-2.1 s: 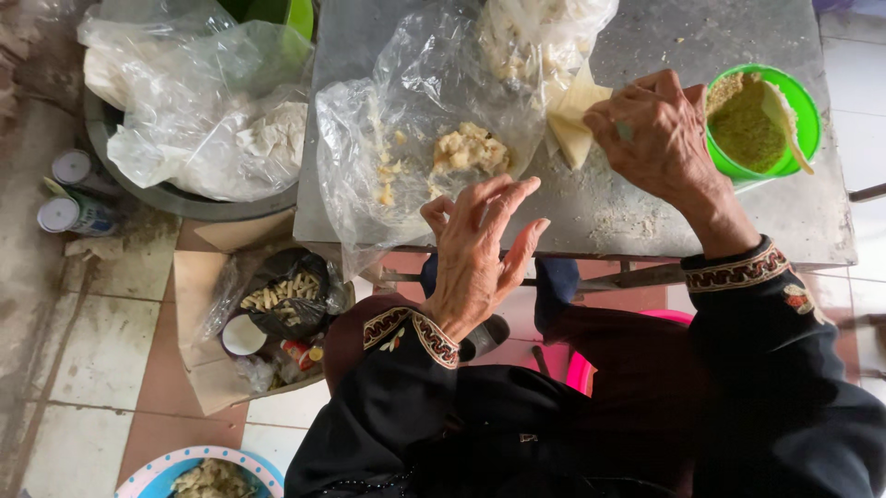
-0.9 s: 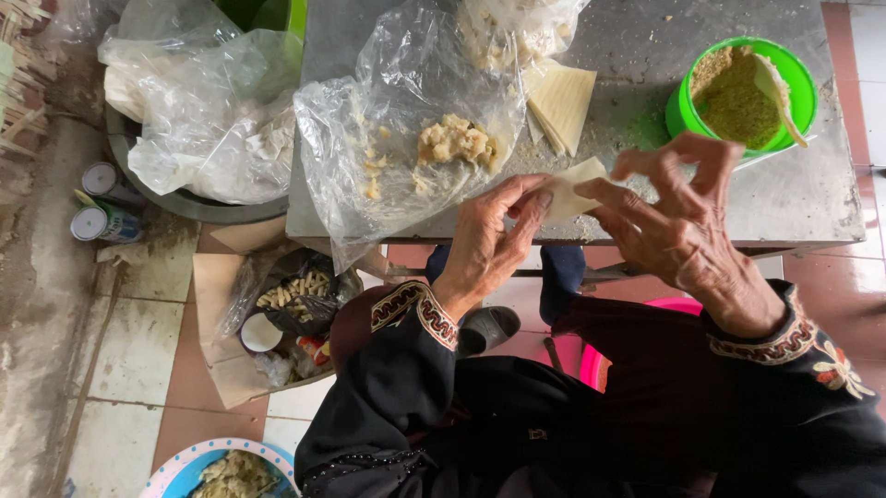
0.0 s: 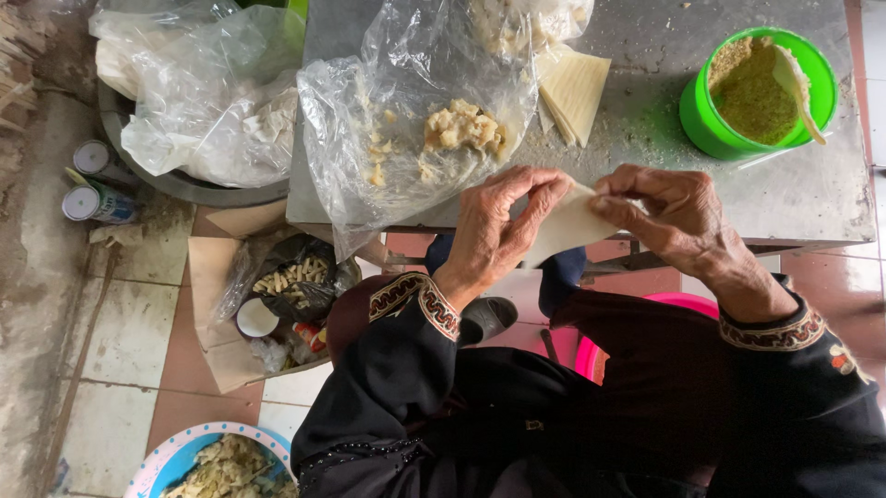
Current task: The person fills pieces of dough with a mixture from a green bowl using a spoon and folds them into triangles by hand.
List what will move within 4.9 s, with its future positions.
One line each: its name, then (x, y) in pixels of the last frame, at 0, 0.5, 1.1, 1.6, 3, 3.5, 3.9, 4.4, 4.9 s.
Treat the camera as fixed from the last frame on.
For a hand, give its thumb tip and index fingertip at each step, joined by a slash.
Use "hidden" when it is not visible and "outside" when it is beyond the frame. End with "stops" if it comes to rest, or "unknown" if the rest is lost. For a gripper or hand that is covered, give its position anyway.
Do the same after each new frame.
thin triangular dough wrapper: (570, 221) (573, 164) hidden hidden hidden (578, 188) stops
left hand: (560, 190)/(560, 176) (566, 232)/(563, 191) (548, 257)/(553, 214) (546, 260)/(556, 220) (552, 267)/(551, 222) (559, 263)/(555, 216) stops
right hand: (606, 201)/(601, 198) (586, 206)/(583, 194) (527, 148)/(495, 146) (484, 147)/(460, 150) (483, 151)/(470, 163) (610, 159)/(583, 155) (619, 162)/(580, 144) (615, 151)/(572, 140) (603, 160)/(579, 146)

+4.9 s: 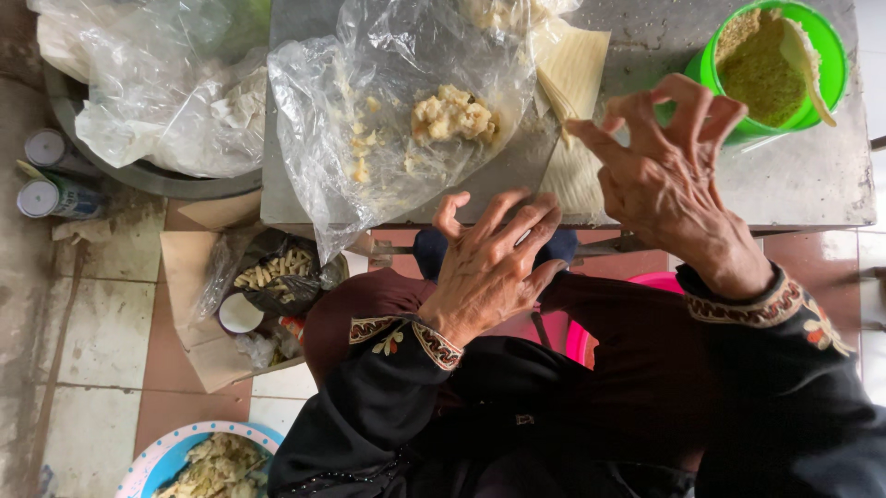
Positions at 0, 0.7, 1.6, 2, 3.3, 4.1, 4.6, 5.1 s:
cream plastic spoon: (803, 62) (803, 62) (803, 62) (786, 74) (828, 100) (610, 170) (618, 161) (795, 88)
left hand: (559, 263)/(552, 218) (557, 261)/(550, 215) (555, 251)/(557, 209) (559, 246)/(561, 207) (560, 231)/(547, 178) (545, 219)/(539, 183) (538, 212)/(538, 181) (529, 207)/(535, 189)
right hand: (600, 149)/(574, 134) (608, 162)/(571, 149) (802, 110)/(818, 90) (821, 90)/(820, 103) outside/(872, 103) (646, 162)/(642, 155) (672, 157)/(665, 154) (755, 111)/(777, 89)

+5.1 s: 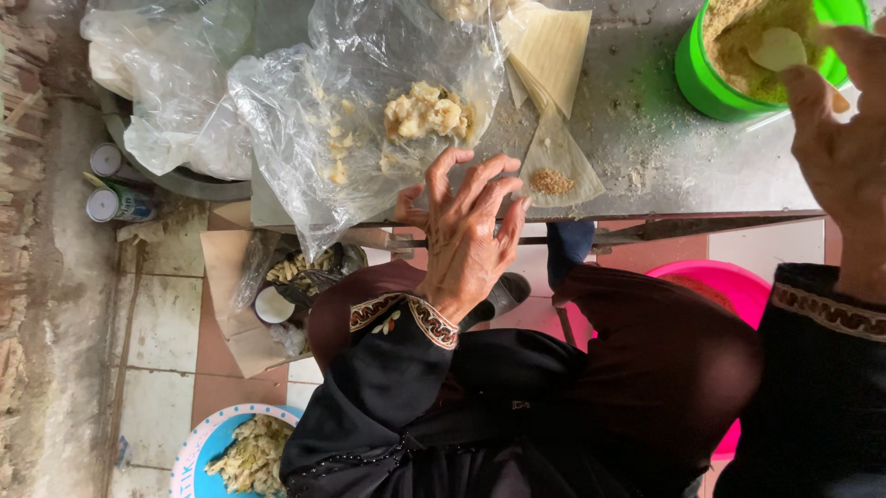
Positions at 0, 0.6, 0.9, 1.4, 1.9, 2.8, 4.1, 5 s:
thin triangular dough wrapper: (558, 166) (558, 166) (560, 163) (555, 165) (560, 155) (554, 161) (548, 143) (553, 139)
left hand: (516, 203)/(518, 185) (522, 199)/(525, 187) (522, 200)/(527, 188) (534, 202)/(520, 169) (546, 213)/(529, 171) (549, 211)/(548, 175) (533, 207)/(544, 167) (527, 195)/(541, 162)
right hand: (760, 88)/(785, 62) (600, 191)/(607, 181) (588, 188)/(607, 169) (577, 182)/(582, 168) (595, 154)/(605, 138) (571, 194)/(572, 167) (567, 199)/(542, 175) (578, 186)/(544, 172)

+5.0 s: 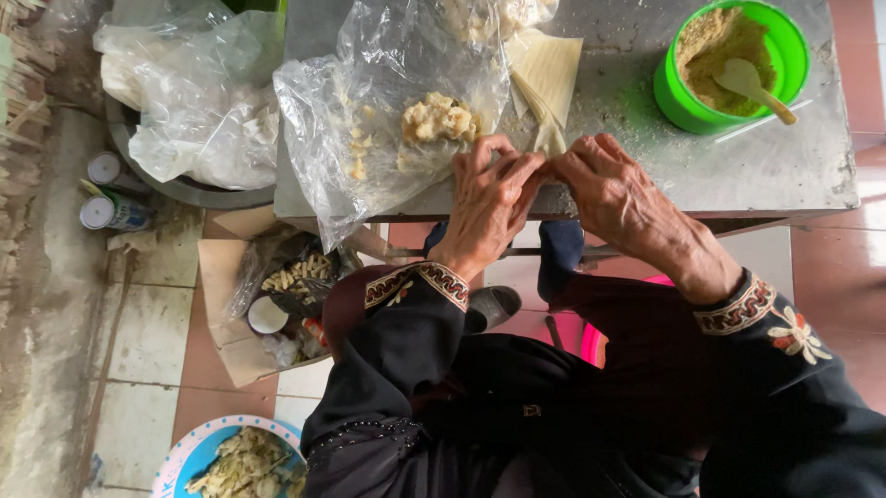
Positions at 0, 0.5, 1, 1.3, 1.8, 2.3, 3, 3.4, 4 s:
left hand: (528, 194)/(542, 162) (530, 182)/(542, 149) (536, 176)/(545, 154) (537, 174)/(540, 156) (538, 171)/(546, 149) (536, 164)/(539, 152) (527, 160)/(538, 140) (524, 154)/(536, 136) (514, 158)/(540, 130)
right hand: (575, 184)/(546, 170) (552, 169)/(555, 164) (558, 165)/(549, 154) (554, 159)/(555, 148) (566, 157)/(561, 149) (563, 148)/(556, 144) (566, 145)/(568, 136) (567, 135)/(573, 129) (561, 125)/(564, 124)

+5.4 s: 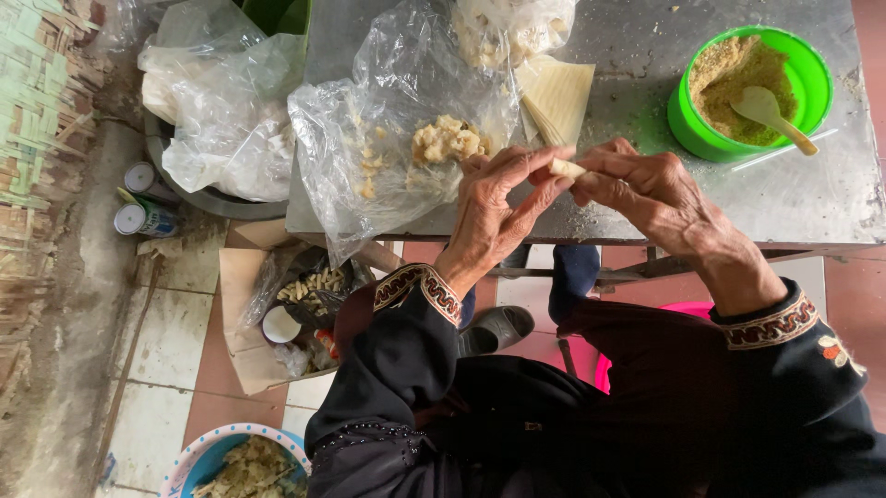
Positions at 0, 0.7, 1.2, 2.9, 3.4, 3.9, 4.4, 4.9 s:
clear plastic bag of folded pastries: (516, 14) (516, 14) (516, 14) hidden outside outside outside outside
left hand: (562, 186)/(560, 153) (563, 194)/(565, 165) (552, 185)/(552, 157) (516, 203)/(496, 172) (516, 202)/(498, 176) (512, 205)/(497, 181) (512, 206)/(497, 184) (515, 196)/(489, 161)
right hand: (581, 184)/(564, 178) (579, 188)/(579, 179) (575, 169)/(582, 168) unknown

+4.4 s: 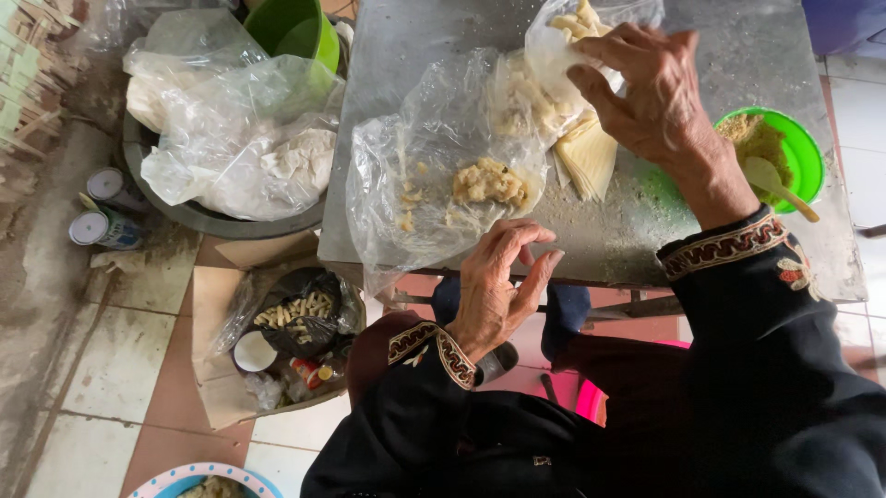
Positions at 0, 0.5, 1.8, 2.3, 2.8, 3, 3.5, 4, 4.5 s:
stack of triangular dough wrappers: (587, 156) (595, 156) (612, 226) (605, 233) (628, 199) (654, 183) (626, 180) stops
clear plastic bag of folded pastries: (584, 39) (583, 59) stops
thin triangular dough wrapper: hidden hidden hidden hidden (598, 214) (580, 210) (588, 228) (599, 233) (589, 239)
left hand: (556, 257)/(547, 235) (559, 247)/(542, 213) (574, 270)/(551, 206) (591, 242)/(569, 197) (577, 222)/(578, 199) (562, 222)/(562, 202) (559, 228)/(549, 218) (568, 243)/(553, 226) (564, 260)/(565, 251)
right hand: (587, 70)/(587, 53) (604, 180)/(611, 170) (655, 230)/(641, 230) (656, 260)/(645, 208) (657, 197)/(652, 169) (666, 179)/(652, 158) (662, 159)/(667, 133) (621, 234)/(613, 233) (600, 233)/(610, 218)

